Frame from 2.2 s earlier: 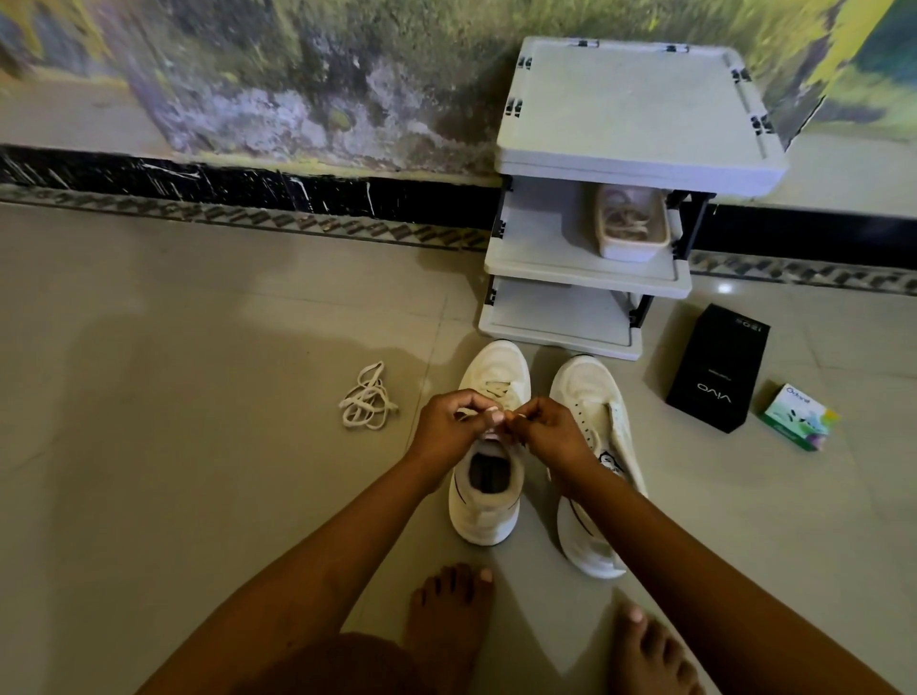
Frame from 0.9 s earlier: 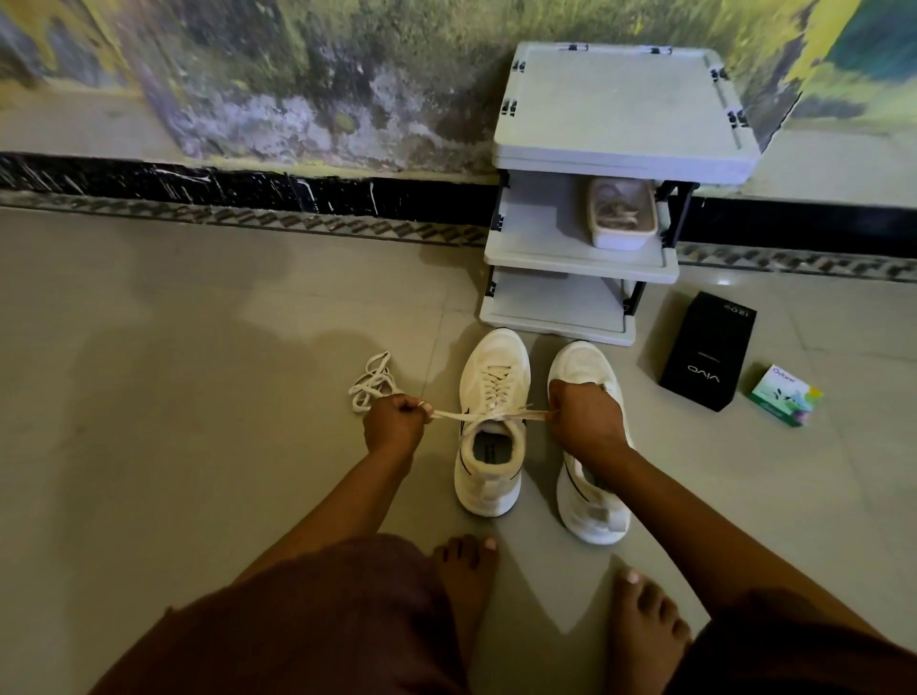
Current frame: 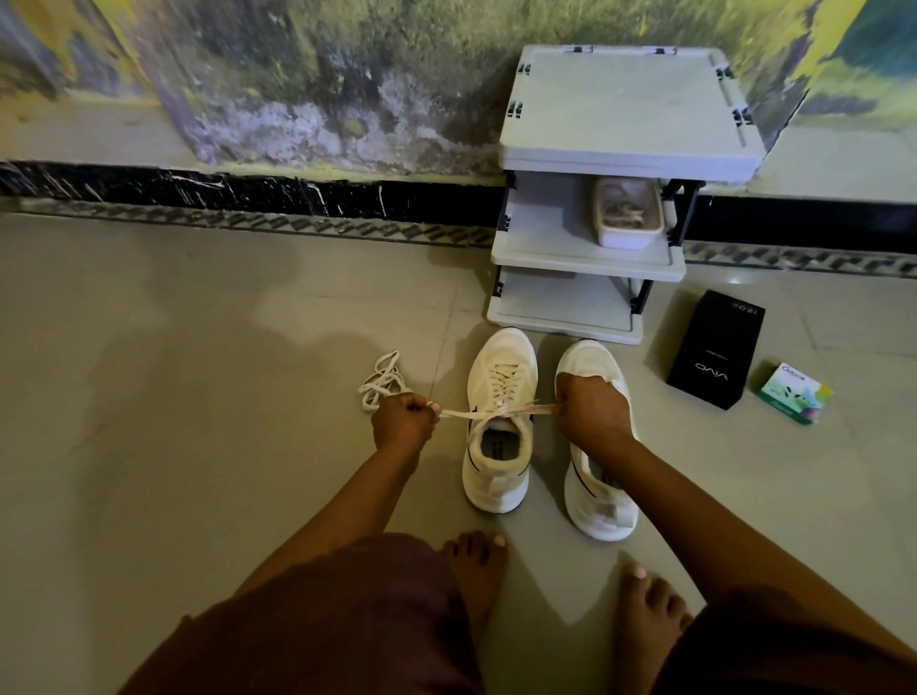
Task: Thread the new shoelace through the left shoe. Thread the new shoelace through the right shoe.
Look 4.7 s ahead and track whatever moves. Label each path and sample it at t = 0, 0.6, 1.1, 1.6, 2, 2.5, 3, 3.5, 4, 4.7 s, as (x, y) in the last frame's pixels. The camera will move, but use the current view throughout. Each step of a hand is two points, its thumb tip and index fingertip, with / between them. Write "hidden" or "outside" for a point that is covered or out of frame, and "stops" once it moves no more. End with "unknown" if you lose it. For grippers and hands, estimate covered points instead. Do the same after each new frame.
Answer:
white shoelace: (499, 413) (496, 412) (470, 408) (467, 401) stops
white shoelace: (383, 378) (383, 378) (383, 378) (382, 382) (397, 383) (516, 204) outside (716, 61) (778, 192) (787, 216)
left hand: (433, 408)/(435, 412) (443, 403)/(445, 400) (453, 419)/(457, 396) (370, 390)/(363, 379) (398, 385)/(386, 390) (495, 201)/(502, 190) outside outside (628, 15)/(632, 5) (535, 69)/(541, 77)
right hand: (564, 403)/(559, 391) (552, 398)/(551, 389) (478, 414)/(490, 406) (445, 365)/(447, 354) (467, 372)/(467, 366) (558, 231)/(546, 242) outside (752, 45)/(730, 69) (769, 89)/(733, 117) (745, 136)/(733, 160)

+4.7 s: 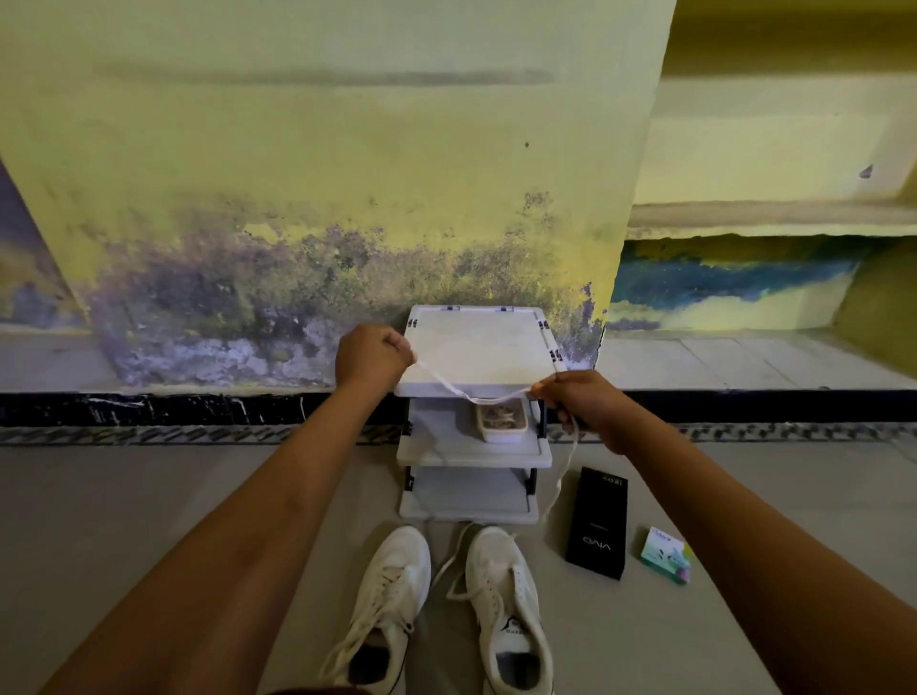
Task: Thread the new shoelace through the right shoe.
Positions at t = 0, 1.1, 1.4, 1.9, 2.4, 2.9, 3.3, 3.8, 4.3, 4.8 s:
white shoelace: (569, 437) (521, 436) (545, 433) (530, 443) (508, 441) (474, 439) (429, 456) (519, 469) (438, 415) (452, 471)
left hand: (404, 350)/(409, 354) (435, 315)/(439, 306) (392, 351)/(401, 341) (455, 356)/(460, 349) (476, 383)/(480, 383) (439, 407)/(445, 388) (409, 403)/(401, 407) (498, 400)/(505, 392) (346, 441)/(344, 435) (449, 366)/(454, 354)
right hand: (535, 388)/(532, 402) (494, 385)/(491, 387) (513, 402)/(518, 416) (498, 386)/(494, 390) (509, 370)/(509, 366) (527, 381)/(514, 377) (541, 383)/(533, 380) (514, 380)/(512, 380) (575, 346)/(554, 342) (522, 353)/(515, 370)

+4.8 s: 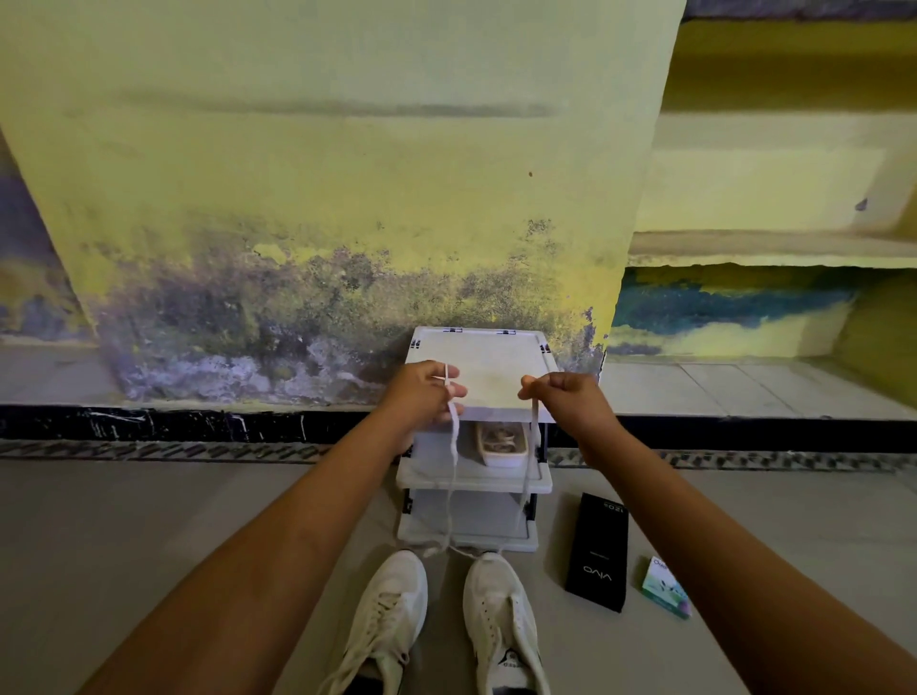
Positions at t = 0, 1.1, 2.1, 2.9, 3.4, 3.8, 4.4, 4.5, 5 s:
white shoelace: (453, 494) (476, 498) (509, 459) (440, 415) (440, 421) (558, 557) (575, 539) (584, 548) (548, 597)
left hand: (452, 389)/(457, 376) (493, 352)/(496, 355) (323, 403)/(334, 395) (402, 417)/(399, 424) (385, 416)/(381, 429) (507, 380)/(527, 387) (476, 371)/(486, 367) (476, 391)/(482, 389) (501, 476)/(508, 472)
right hand: (524, 378)/(517, 394) (497, 370)/(482, 378) (558, 456)/(562, 482) (531, 426)/(540, 450) (577, 429)/(577, 453) (553, 439)/(548, 449) (613, 481)/(614, 475) (627, 480)/(623, 473) (595, 508)/(596, 490)

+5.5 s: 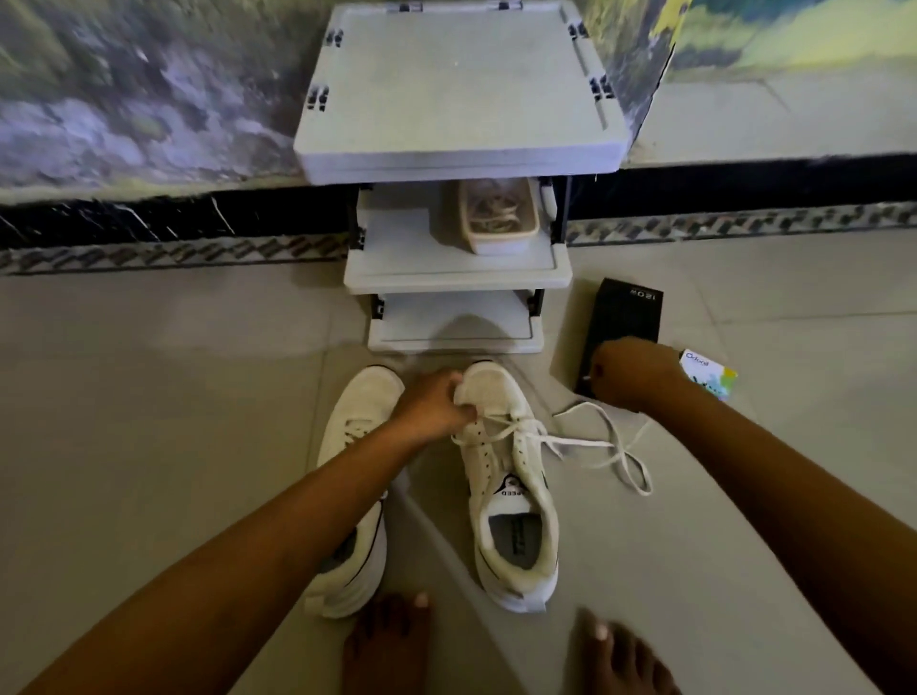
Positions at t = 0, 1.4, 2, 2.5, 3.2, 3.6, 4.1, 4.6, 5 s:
white shoelace: (587, 443) (588, 444) (592, 445) (593, 444) (474, 415) (489, 422) (465, 416) (505, 420) (501, 408)
left hand: (482, 410)/(472, 384) (470, 430)/(476, 418) (465, 415)/(468, 422) (474, 427)/(476, 416) (409, 303)/(415, 301) (477, 410)/(473, 425) (455, 402)/(443, 400) (456, 401)/(466, 403) (490, 338)/(498, 343)
right hand: (591, 376)/(601, 379) (489, 415)/(487, 415) (486, 421)/(482, 420) (486, 419)/(496, 393) (485, 430)/(500, 383) (490, 441)/(497, 384) (512, 414)/(509, 389) (572, 432)/(580, 427) (498, 374)/(499, 374)

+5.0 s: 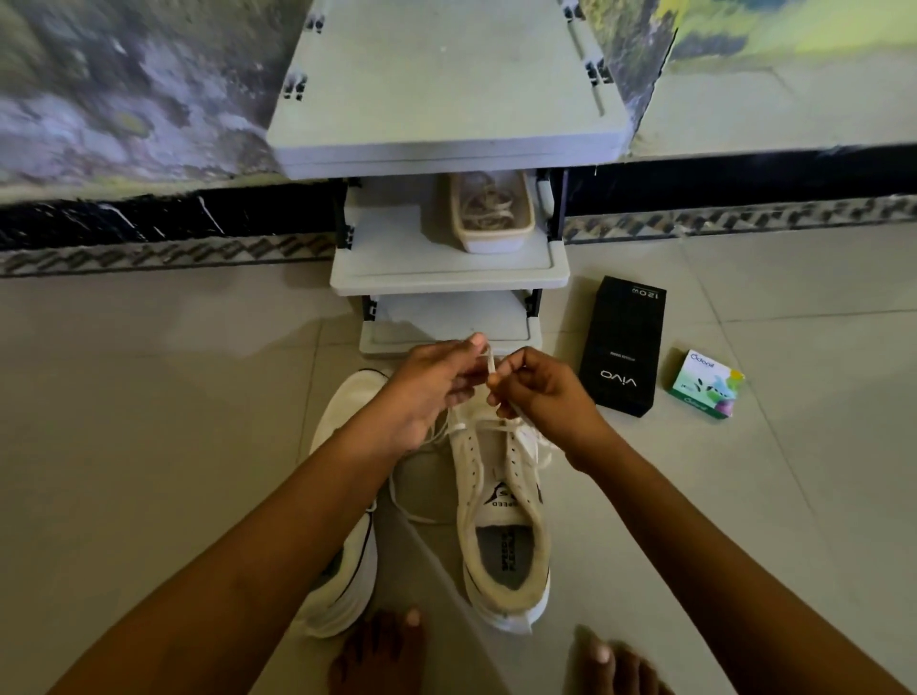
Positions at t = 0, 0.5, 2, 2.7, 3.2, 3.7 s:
white shoelace: (494, 416) (500, 359) (506, 439) (551, 389) (527, 409) (517, 400)
left hand: (483, 342)/(492, 347) (389, 290)/(406, 292) (503, 427)/(515, 428) (475, 421)/(495, 403) (470, 437)/(494, 405) (473, 435)/(491, 404)
right hand: (492, 379)/(493, 380) (571, 375)/(556, 389) (519, 432)/(510, 420) (670, 206)/(670, 216) (529, 362)/(526, 378) (518, 391)/(538, 357)

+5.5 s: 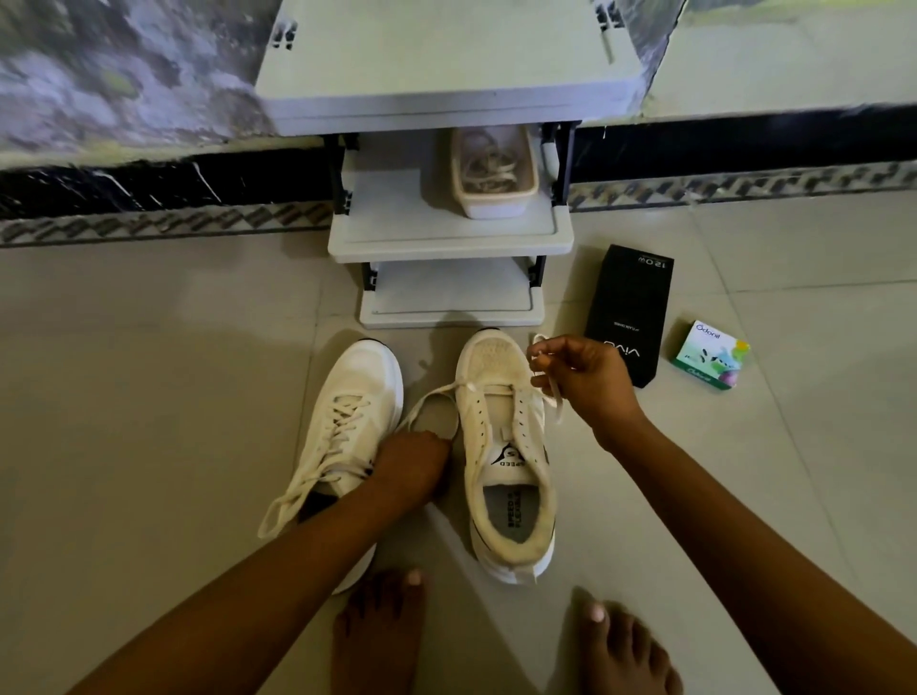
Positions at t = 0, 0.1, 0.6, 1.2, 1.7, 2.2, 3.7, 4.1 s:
white shoelace: (494, 388) (493, 388) (497, 333) hidden hidden (567, 51) (504, 382) (511, 387)
left hand: (438, 457)/(437, 453) (451, 443)/(445, 441) (450, 187)/(453, 179) unknown
right hand: (538, 355)/(529, 351) (540, 353)/(535, 341) (576, 187)/(566, 183) unknown

